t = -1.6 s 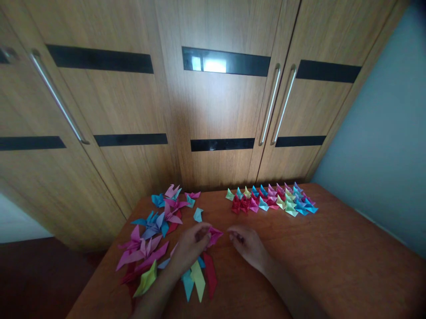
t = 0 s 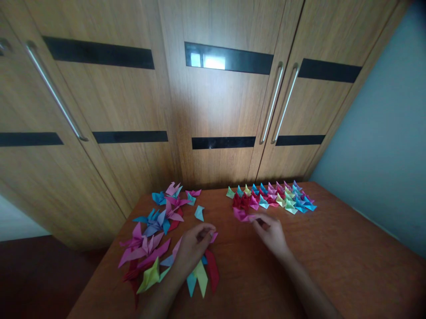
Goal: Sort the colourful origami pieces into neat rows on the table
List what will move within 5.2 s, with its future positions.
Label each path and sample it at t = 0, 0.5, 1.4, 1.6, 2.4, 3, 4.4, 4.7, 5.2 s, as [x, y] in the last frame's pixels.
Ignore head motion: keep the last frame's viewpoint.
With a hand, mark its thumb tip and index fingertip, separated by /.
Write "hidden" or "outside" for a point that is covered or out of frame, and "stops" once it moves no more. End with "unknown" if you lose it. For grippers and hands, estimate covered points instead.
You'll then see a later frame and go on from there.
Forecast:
pink origami boat: [242, 214] [287, 212] [282, 211] stops
light blue origami boat: [199, 214] [199, 214] [199, 214] [199, 214] [199, 214] [199, 214] [211, 226] [215, 234] [223, 239]
left hand: [214, 231]/[217, 231] [212, 233]/[217, 233] [214, 234]/[218, 234] [214, 234]/[218, 234] [215, 235]/[219, 236] [207, 230]/[212, 228] [211, 228]/[211, 219] [216, 240]/[213, 232] [217, 242]/[217, 231]
right hand: [253, 219]/[250, 219] [291, 215]/[293, 216] [286, 215]/[289, 216] [286, 216]/[289, 217] [285, 214]/[289, 216] [255, 217]/[255, 220] [239, 230]/[238, 235] [231, 239]/[227, 234] [231, 239]/[229, 242]

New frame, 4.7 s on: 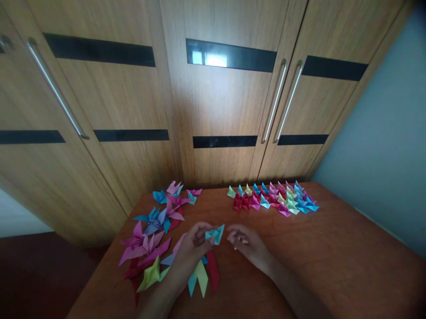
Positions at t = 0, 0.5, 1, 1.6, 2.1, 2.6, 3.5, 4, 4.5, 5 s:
light blue origami boat: [215, 234] [223, 238] [224, 243] [266, 205] [276, 212] [274, 209] stops
left hand: [217, 239]/[213, 231] [217, 242]/[218, 231] [217, 243]/[220, 242] [215, 238]/[218, 234] [215, 240]/[219, 237] [216, 240]/[221, 239] [217, 241]/[222, 241] stops
right hand: [232, 239]/[227, 234] [231, 239]/[230, 242] [231, 244]/[229, 245] [273, 212]/[271, 212] [280, 216]/[283, 219] [280, 216]/[282, 217] [284, 217]/[286, 217] [278, 215]/[278, 213] stops

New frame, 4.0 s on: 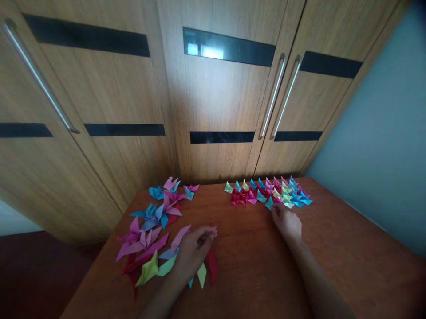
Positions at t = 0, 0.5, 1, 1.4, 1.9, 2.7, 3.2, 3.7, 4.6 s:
magenta origami boat: [192, 188] [192, 188] [192, 188] [192, 188] [192, 188] [199, 204] [203, 214] [200, 207] [203, 211]
left hand: [216, 235]/[220, 235] [216, 236]/[220, 236] [216, 237]/[220, 237] [210, 232]/[214, 230] [177, 245]/[186, 232] [202, 199]/[200, 193] [203, 217]/[206, 207] [204, 216]/[206, 217] [196, 212]/[203, 206]
right hand: [274, 209]/[273, 207] [275, 209]/[273, 206] [275, 208]/[273, 205] [275, 208]/[275, 204] [246, 223]/[241, 222] stops

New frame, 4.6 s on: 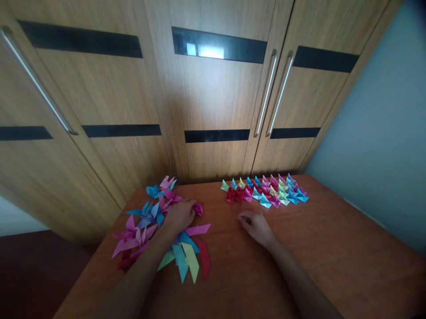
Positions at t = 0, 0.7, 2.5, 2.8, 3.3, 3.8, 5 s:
magenta origami boat: [198, 209] [207, 209] [254, 211] [239, 222] [234, 225] [233, 225] [230, 224]
left hand: [191, 210]/[198, 204] [201, 212]/[204, 212] [251, 218]/[254, 223] [235, 232]/[239, 235] [231, 238]/[235, 240] stops
right hand: [242, 218]/[238, 220] [242, 219]/[238, 221] [264, 212]/[261, 213] [257, 201]/[258, 192] [256, 199]/[257, 195] [253, 199]/[253, 190] [248, 201]/[248, 202]

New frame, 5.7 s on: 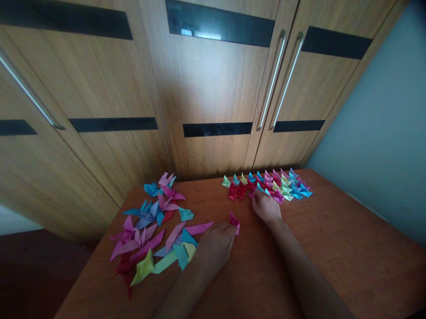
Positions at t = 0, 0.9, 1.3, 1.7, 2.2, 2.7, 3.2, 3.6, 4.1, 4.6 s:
magenta origami boat: [234, 222] [235, 223] [235, 223] [234, 223] [235, 223] [237, 223] [259, 203] [261, 197] stops
left hand: [232, 235]/[235, 239] [233, 235]/[236, 238] [232, 235]/[236, 238] [232, 235]/[237, 237] [231, 234]/[236, 238] [234, 235]/[239, 238] [261, 214]/[264, 217] [266, 208]/[269, 211] [264, 206]/[268, 208] [265, 206]/[268, 208]
right hand: [256, 199]/[254, 199] [246, 197]/[245, 193] [241, 199]/[239, 196] [244, 199]/[241, 197] [248, 199]/[244, 194] [261, 197]/[258, 195] [272, 206]/[270, 210] [272, 208]/[271, 212] stops

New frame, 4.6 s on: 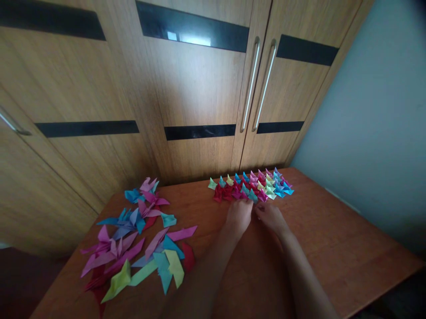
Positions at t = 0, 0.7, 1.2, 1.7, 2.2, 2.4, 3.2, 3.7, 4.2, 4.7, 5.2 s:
light blue origami boat: [168, 221] [168, 221] [170, 224] [175, 223] [193, 229] [197, 231] [221, 206] [236, 203] stops
left hand: [249, 207]/[252, 209] [195, 227]/[200, 222] [162, 226]/[169, 219] [165, 227]/[171, 222] [181, 233]/[189, 228] [184, 236]/[192, 232] [185, 236]/[194, 227] [187, 238]/[196, 231] stops
right hand: [257, 209]/[257, 214] [240, 228]/[240, 237] [213, 221]/[211, 223] [213, 223]/[212, 226] [209, 231]/[205, 223] [206, 235]/[202, 229] [230, 212]/[228, 210] [242, 208]/[244, 209] stops

